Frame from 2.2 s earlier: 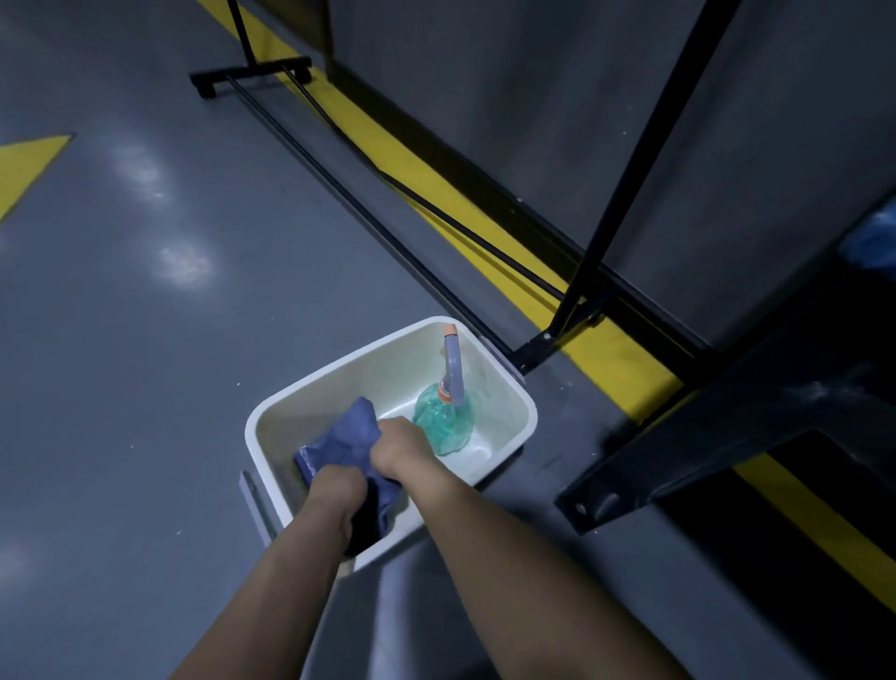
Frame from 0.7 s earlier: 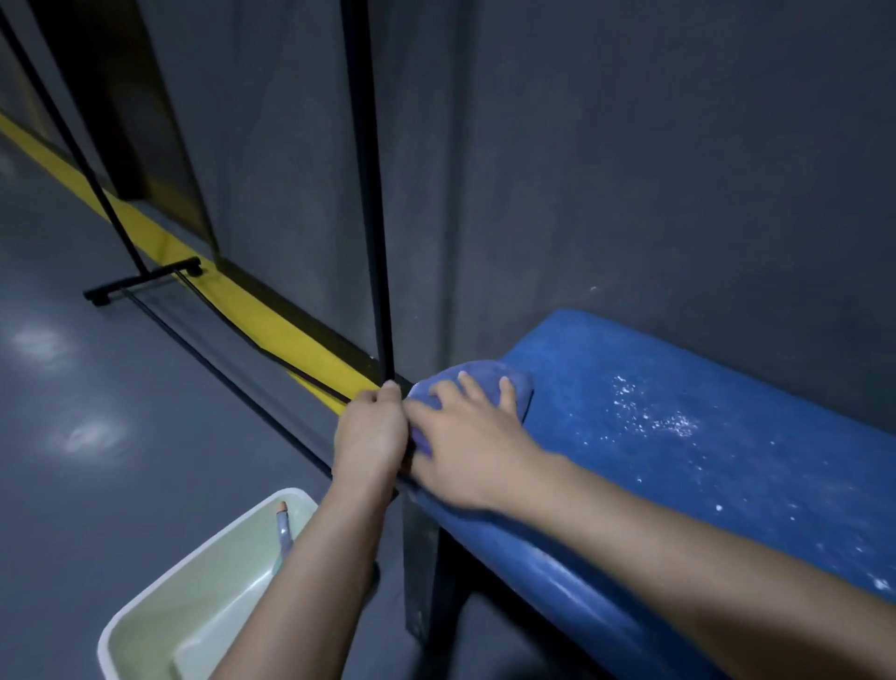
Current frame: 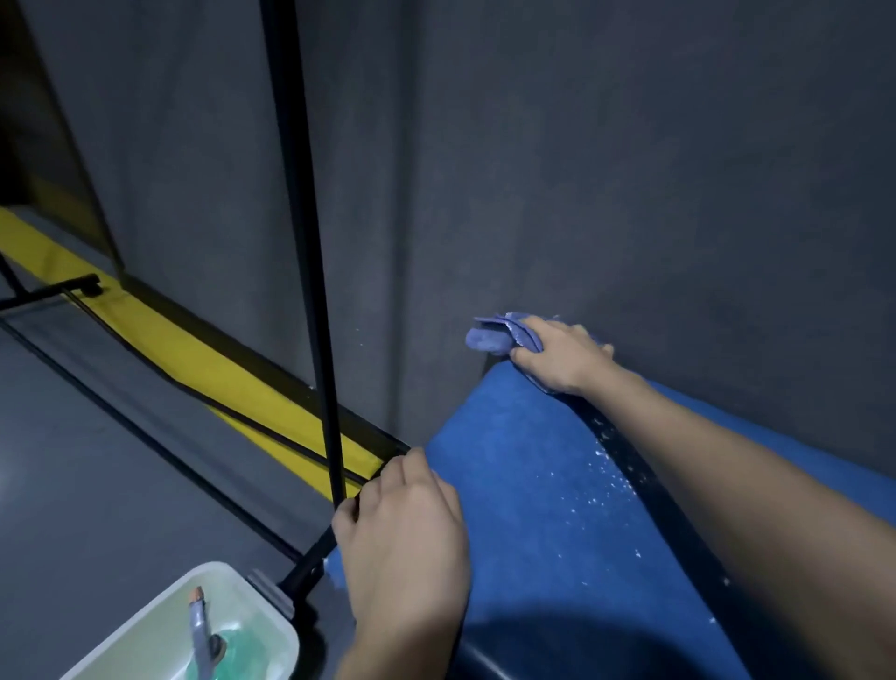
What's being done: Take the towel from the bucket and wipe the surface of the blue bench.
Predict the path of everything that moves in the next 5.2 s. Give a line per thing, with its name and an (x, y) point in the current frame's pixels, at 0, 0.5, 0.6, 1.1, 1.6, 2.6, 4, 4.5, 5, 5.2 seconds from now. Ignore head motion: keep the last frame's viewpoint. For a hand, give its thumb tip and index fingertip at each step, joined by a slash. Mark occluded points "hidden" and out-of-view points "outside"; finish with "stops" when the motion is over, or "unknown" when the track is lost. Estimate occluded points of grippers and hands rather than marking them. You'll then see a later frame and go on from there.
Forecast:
purple-blue towel: (515, 338) (525, 363) (543, 354) (530, 415) (757, 422) (556, 517) (859, 549) (837, 505) outside outside
left hand: (415, 461)/(419, 441) (420, 473)/(420, 457) (422, 470)/(424, 460) (421, 477)/(429, 460) (524, 479)/(527, 459) (533, 451)/(545, 455) (780, 675)/(690, 675) (828, 634)/(783, 542) (817, 638)/(786, 548) (803, 642)/(788, 547)
right hand: (523, 348)/(515, 332) (519, 383)/(534, 347) (541, 368)/(538, 331) (552, 444)/(543, 410) (745, 447)/(755, 427) (543, 577)/(521, 517) (863, 592)/(856, 522) (833, 532)/(821, 489) outside outside

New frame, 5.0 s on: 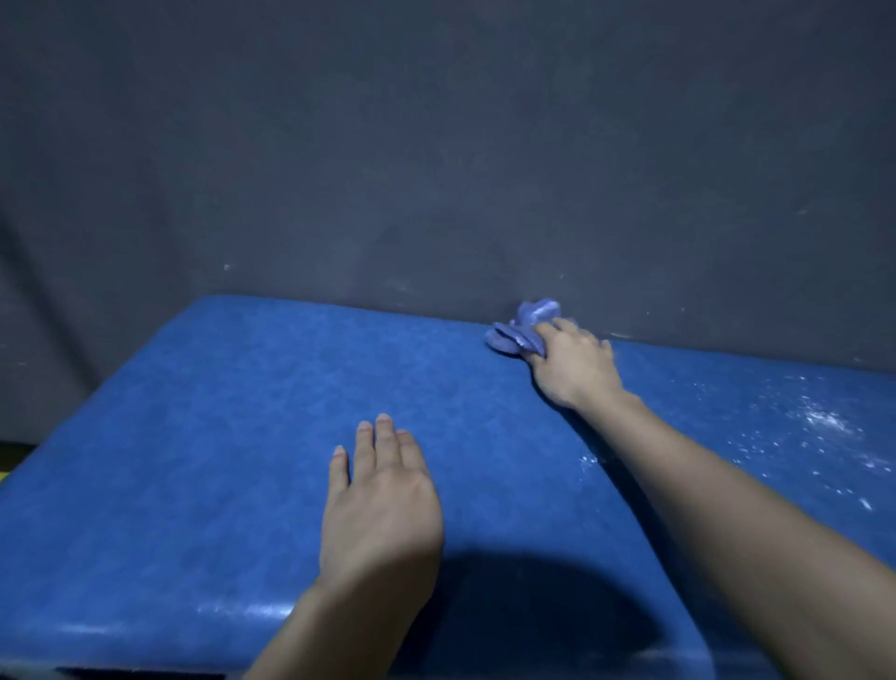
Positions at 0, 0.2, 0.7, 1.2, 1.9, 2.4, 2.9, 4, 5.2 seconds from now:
purple-blue towel: (529, 329) (608, 341) (547, 404) (572, 489) (610, 379) (618, 337) (662, 447) (835, 457) (719, 404)
left hand: (405, 455)/(396, 401) (393, 463)/(395, 400) (399, 455)/(404, 396) (474, 471)/(480, 426) (589, 457)/(576, 408) (596, 462)/(575, 411) (588, 471)/(579, 432) (738, 475)/(687, 452) (694, 432)/(679, 404)
right hand: (531, 349)/(537, 335) (604, 371)/(605, 347) (549, 436)/(537, 402) (565, 570)/(553, 528) (614, 402)/(598, 373) (619, 354)/(621, 340) (660, 482)/(647, 438) (838, 488)/(824, 451) (710, 426)/(702, 393)

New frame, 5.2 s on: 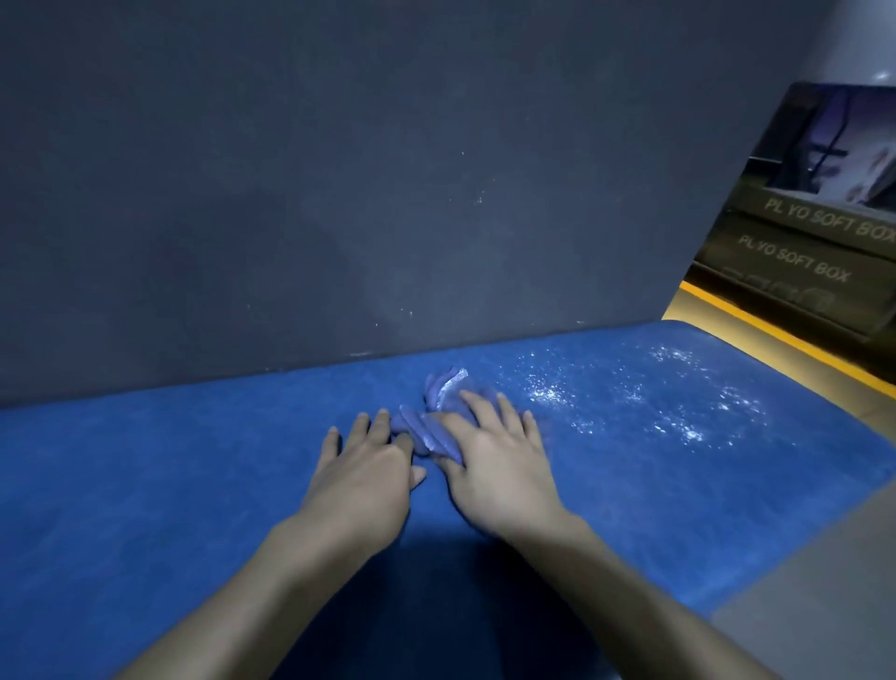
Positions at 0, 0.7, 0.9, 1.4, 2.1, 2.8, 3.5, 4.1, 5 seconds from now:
purple-blue towel: (442, 415) (426, 351) (518, 342) (527, 353) (582, 391) (606, 396) (723, 389) (750, 385) (697, 368)
left hand: (416, 458)/(410, 424) (422, 440)/(393, 397) (420, 439)/(391, 393) (423, 439)/(395, 410) (527, 453)/(494, 426) (566, 468)/(524, 431) (685, 476)/(622, 399) (727, 452)/(648, 380) (733, 457)/(654, 391)
right hand: (434, 443)/(428, 406) (428, 374)/(429, 344) (525, 369)/(527, 338) (529, 379)/(533, 349) (582, 419)/(586, 383) (614, 426)/(604, 389) (726, 413)/(720, 385) (763, 407)/(746, 381) (726, 391)/(693, 361)

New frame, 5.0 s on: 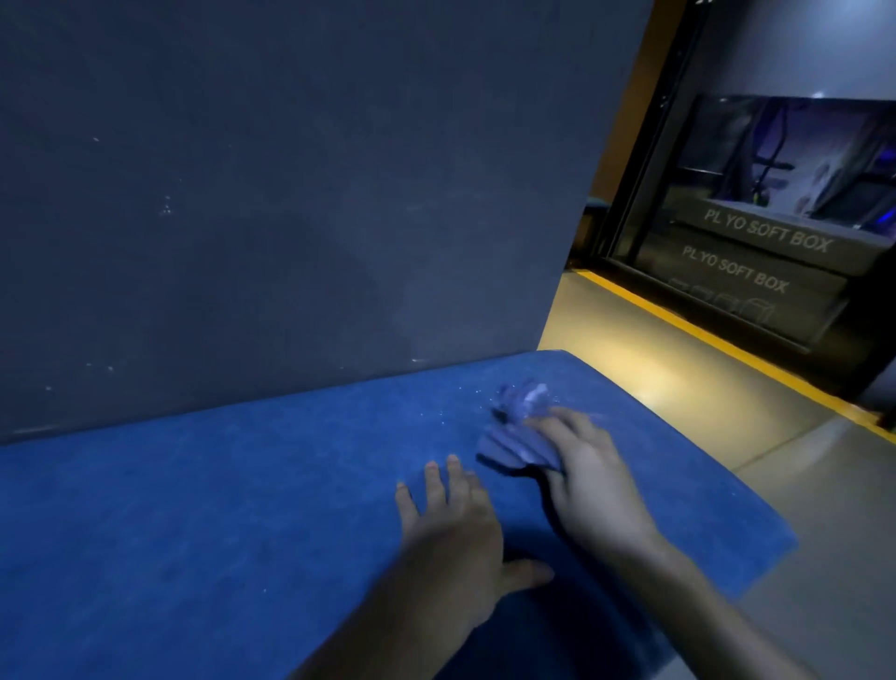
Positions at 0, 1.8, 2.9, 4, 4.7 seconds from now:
purple-blue towel: (521, 426) (576, 352) (655, 467) (752, 527) (746, 570)
left hand: (544, 561)/(469, 458) (503, 532)/(475, 430) (504, 513)/(473, 423) (506, 498)/(504, 447) (514, 496)/(508, 449)
right hand: (553, 458)/(517, 416) (585, 364)/(581, 355) (667, 497)/(654, 457) (740, 566)/(709, 521) (719, 589)/(702, 565)

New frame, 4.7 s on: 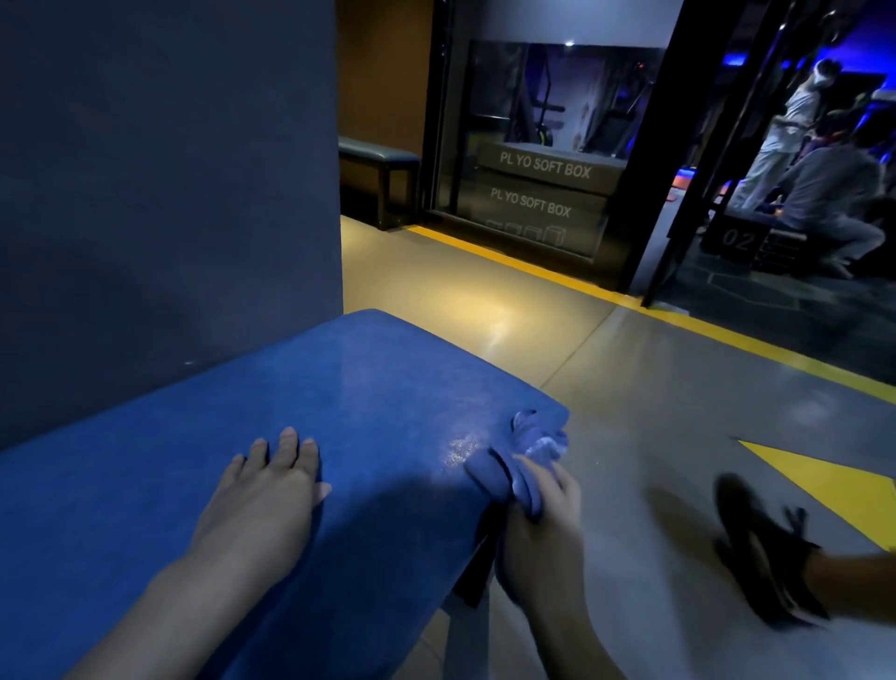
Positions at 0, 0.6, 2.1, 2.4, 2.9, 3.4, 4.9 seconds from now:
purple-blue towel: (521, 456) (447, 397) (354, 394) (351, 394) (230, 457) outside hidden
left hand: (318, 471)/(310, 426) (316, 469)/(305, 422) (277, 498)/(239, 448) (254, 507)/(226, 466) outside outside unknown
right hand: (506, 480)/(489, 466) (458, 427)/(445, 396) (365, 420)/(361, 393) (355, 426)/(364, 400) (209, 491)/(236, 462) outside unknown

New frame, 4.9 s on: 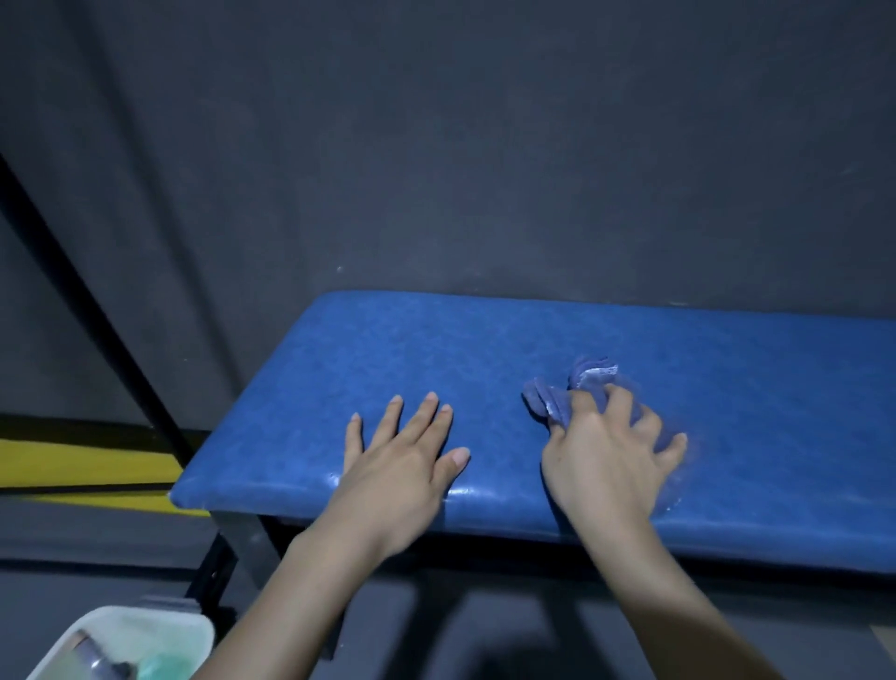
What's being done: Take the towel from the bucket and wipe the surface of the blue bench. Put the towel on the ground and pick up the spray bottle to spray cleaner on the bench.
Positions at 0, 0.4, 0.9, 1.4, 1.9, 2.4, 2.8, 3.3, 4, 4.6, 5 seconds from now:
purple-blue towel: (581, 393) (489, 399) (394, 319) (291, 311) (240, 391) (220, 460) (223, 476) (240, 495) (220, 538) outside outside
left hand: (456, 441)/(443, 394) (427, 428)/(440, 388) (349, 423)/(338, 379) (342, 417)/(337, 375) (166, 451)/(167, 429) (164, 452)/(207, 449) (164, 448)/(221, 452) (190, 464)/(197, 459) (176, 511)/(184, 518) outside outside
right hand: (564, 426)/(574, 407) (468, 434)/(478, 403) (373, 338)/(376, 328) (277, 324)/(284, 328) (237, 405)/(230, 395) (207, 545)/(186, 521) (195, 599)/(165, 524) (253, 468)/(284, 431) (261, 505)/(224, 465) outside outside

